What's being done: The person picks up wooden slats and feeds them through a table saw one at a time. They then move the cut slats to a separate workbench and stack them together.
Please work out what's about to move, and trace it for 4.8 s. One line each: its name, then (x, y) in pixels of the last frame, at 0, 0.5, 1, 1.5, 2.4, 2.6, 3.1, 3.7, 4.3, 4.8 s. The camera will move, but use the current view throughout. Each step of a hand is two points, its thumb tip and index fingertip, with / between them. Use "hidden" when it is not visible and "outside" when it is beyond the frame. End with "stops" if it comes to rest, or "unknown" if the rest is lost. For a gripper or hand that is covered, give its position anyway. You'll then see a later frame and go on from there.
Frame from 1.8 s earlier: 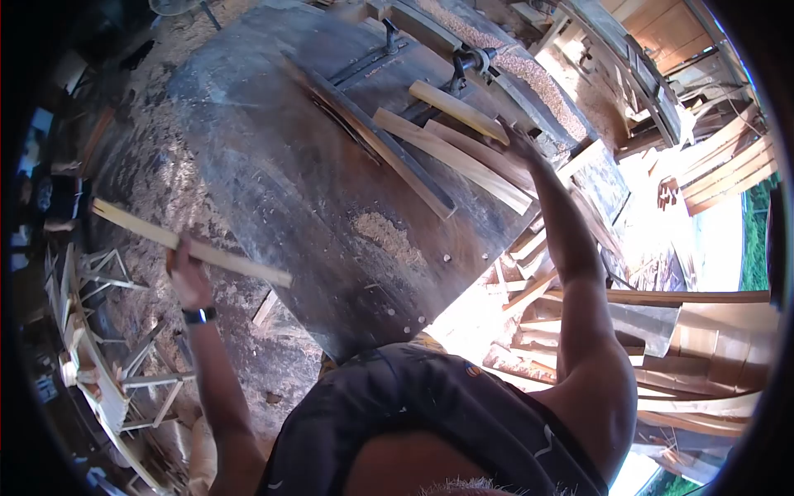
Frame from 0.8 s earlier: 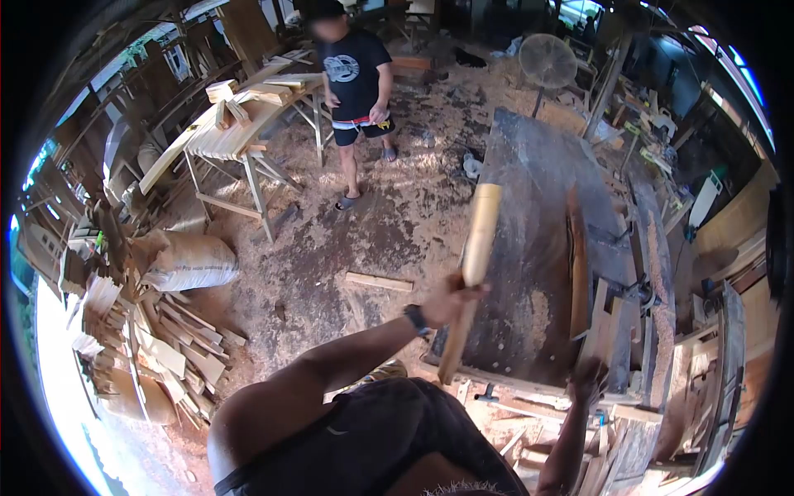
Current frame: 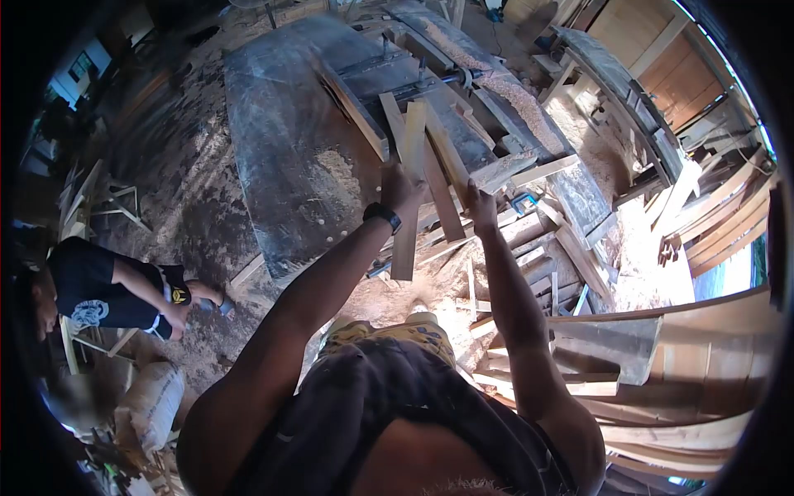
pale wooden slat: (409, 188) (427, 177) (438, 162) (452, 171) (406, 231) (301, 290) (145, 329) (93, 271) (70, 220) (70, 204)
yellowish wooden slat: (447, 154) (454, 147) (446, 156) (462, 171) hidden hidden hidden hidden hidden hidden
pair of pale wooden slats: (419, 164) (419, 164) (402, 146) hidden hidden hidden hidden hidden hidden hidden
left hand: (423, 178)/(409, 164) (413, 166)/(389, 163) (417, 163)/(392, 160) (456, 193)/(435, 189) (402, 254)/(421, 249) (321, 322)/(338, 287) (142, 315)/(149, 306) (94, 276)/(97, 269) (75, 217)/(77, 215) (71, 206)/(70, 210)
right hand: (469, 177)/(464, 199) (474, 195)/(466, 207) (448, 193)/(440, 188) (474, 198)/(453, 199) (403, 262)/(426, 235) (303, 346)/(333, 299) (181, 346)/(179, 320) (100, 266)/(103, 261) (76, 220)/(80, 217) (72, 201)/(74, 206)

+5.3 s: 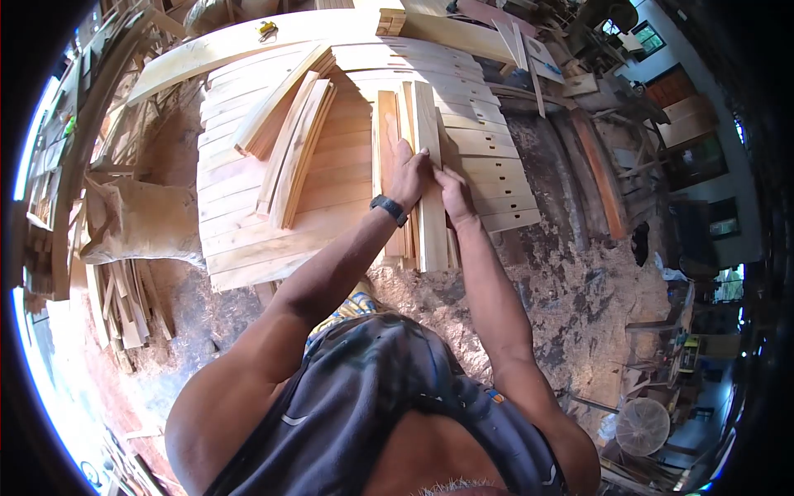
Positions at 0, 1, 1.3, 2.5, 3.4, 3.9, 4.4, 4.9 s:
pale wooden slat: (428, 174) (420, 153) (421, 156) hidden hidden hidden hidden hidden
light tan wooden slat: (452, 186) (452, 186) (438, 177) (451, 380) outside outside hidden hidden
whitish wooden slat: hidden hidden hidden (442, 375) outside outside outside outside
left hand: (422, 149)/(422, 147) (416, 117)/(410, 114) (407, 149)/(400, 138) (459, 397)/(462, 394) outside outside outside outside
right hand: (436, 164)/(422, 156) (452, 133)/(456, 131) (450, 207)/(465, 191) (423, 424)/(450, 413) outside outside unknown

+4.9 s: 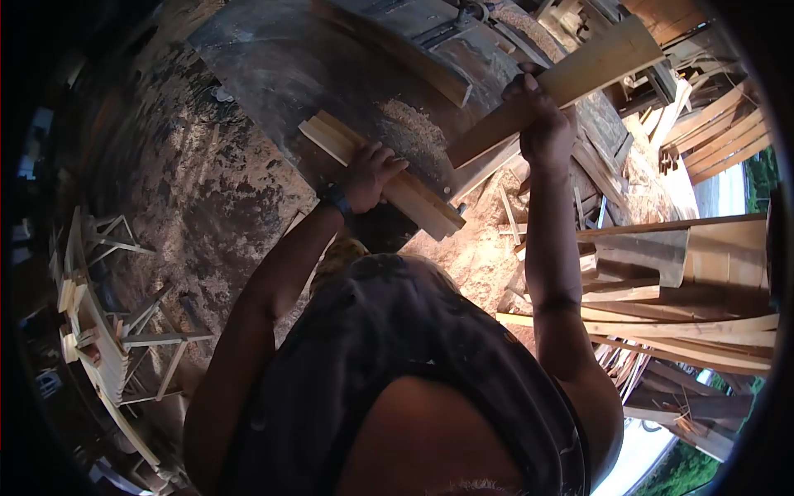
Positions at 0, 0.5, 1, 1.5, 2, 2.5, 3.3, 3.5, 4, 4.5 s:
light tan wooden slat: (553, 89) outside outside outside outside outside outside outside outside outside
golden yellow wooden slat: (380, 176) (380, 153) stops
light yellow wooden slat: (388, 170) (388, 146) stops
left hand: (385, 195)/(406, 158) (407, 42)/(390, 18) (400, 17)/(390, 9) (387, 8)/(378, 3) (370, 3)/outside outside (399, 5)/outside (400, 10)/outside (395, 7)/outside outside
right hand: (532, 86)/(525, 65) outside outside outside outside outside outside outside outside outside

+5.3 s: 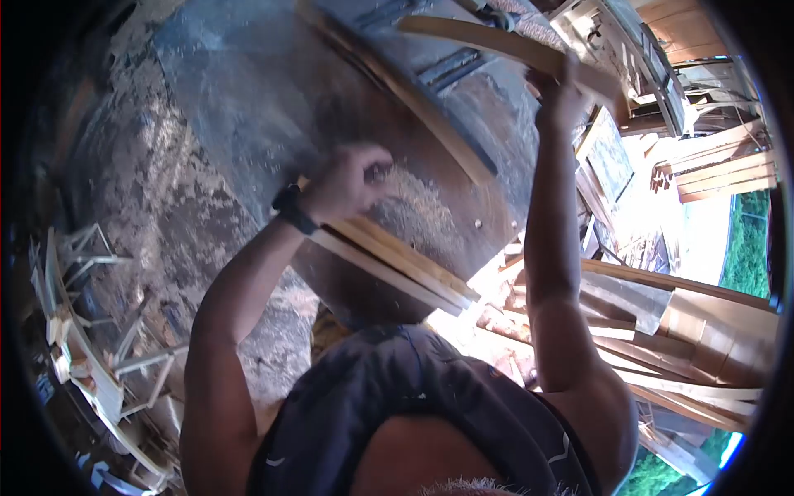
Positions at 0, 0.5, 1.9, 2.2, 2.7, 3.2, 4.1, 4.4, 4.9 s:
light tan wooden slat: (515, 50) (510, 179) hidden hidden hidden hidden hidden (500, 168) (500, 168)
whitish wooden slat: (382, 269) (364, 265) (425, 81) (421, 39) (403, 33) (385, 26) outside (377, 81) (414, 32)
left hand: (388, 183)/(385, 153) (396, 289)/(399, 279) (448, 75)/(444, 62) (438, 60)/(423, 38) (415, 47)/(409, 25) (392, 20)/(382, 15) outside (322, 12)/(346, 16) (429, 52)/(408, 28)
right hand: (561, 55)/(548, 53) (529, 237)/(509, 236) outside outside outside outside outside (385, 64)/(358, 17) outside

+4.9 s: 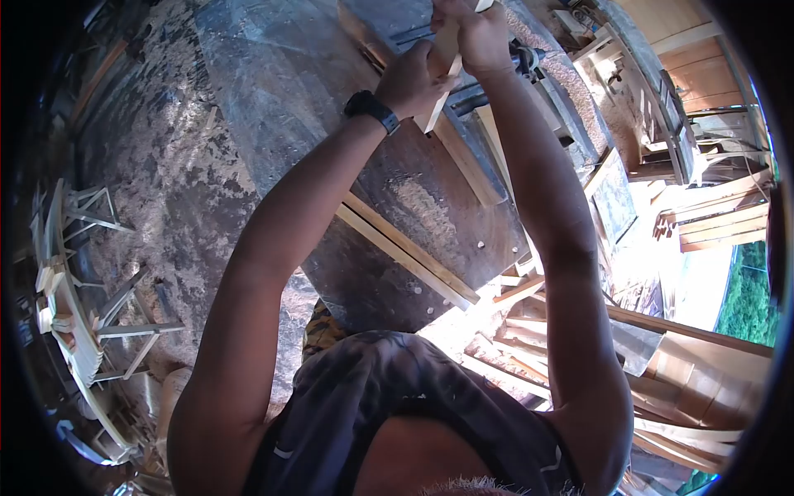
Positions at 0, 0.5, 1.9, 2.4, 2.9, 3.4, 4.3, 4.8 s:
whitish wooden slat: (447, 56) (429, 48) (539, 80) (528, 173) hidden hidden hidden hidden
golden yellow wooden slat: (397, 255) (397, 255) (397, 255) (381, 241) (449, 106) (457, 97) (451, 106) (452, 65)
left hand: (458, 76)/(442, 52) (444, 63)/(429, 44) (408, 156)/(404, 139) (410, 235)/(403, 224) (428, 94)/(439, 92) (435, 101)/(444, 102) (447, 99)/(450, 100) (462, 89)/(449, 73)
right hand: outside outside outside (493, 105)/(516, 93) (492, 118)/(464, 71) (476, 18)/(457, 26) (464, 24)/(452, 26) (447, 4)/(441, 10)

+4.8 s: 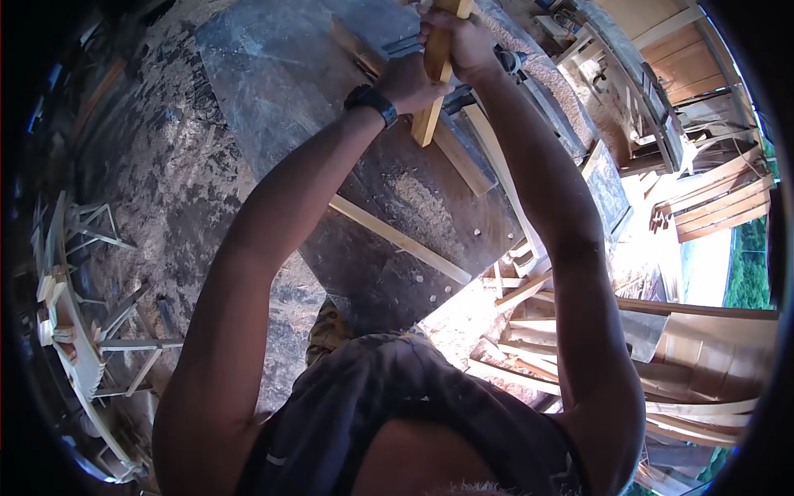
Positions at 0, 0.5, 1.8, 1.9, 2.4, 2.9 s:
golden yellow wooden slat: (437, 64) (425, 54) (377, 23) (368, 8) (391, 82) (450, 39)
left hand: (447, 84)/(435, 71) (435, 74)/(425, 62) (388, 34)/(379, 25) (378, 22)/(368, 14) (382, 56)/(394, 63) (447, 79)/(433, 62)
right hand: (429, 9)/(423, 15) (418, 13)/(416, 24) outside outside (422, 77)/(417, 40) (433, 20)/(429, 21)

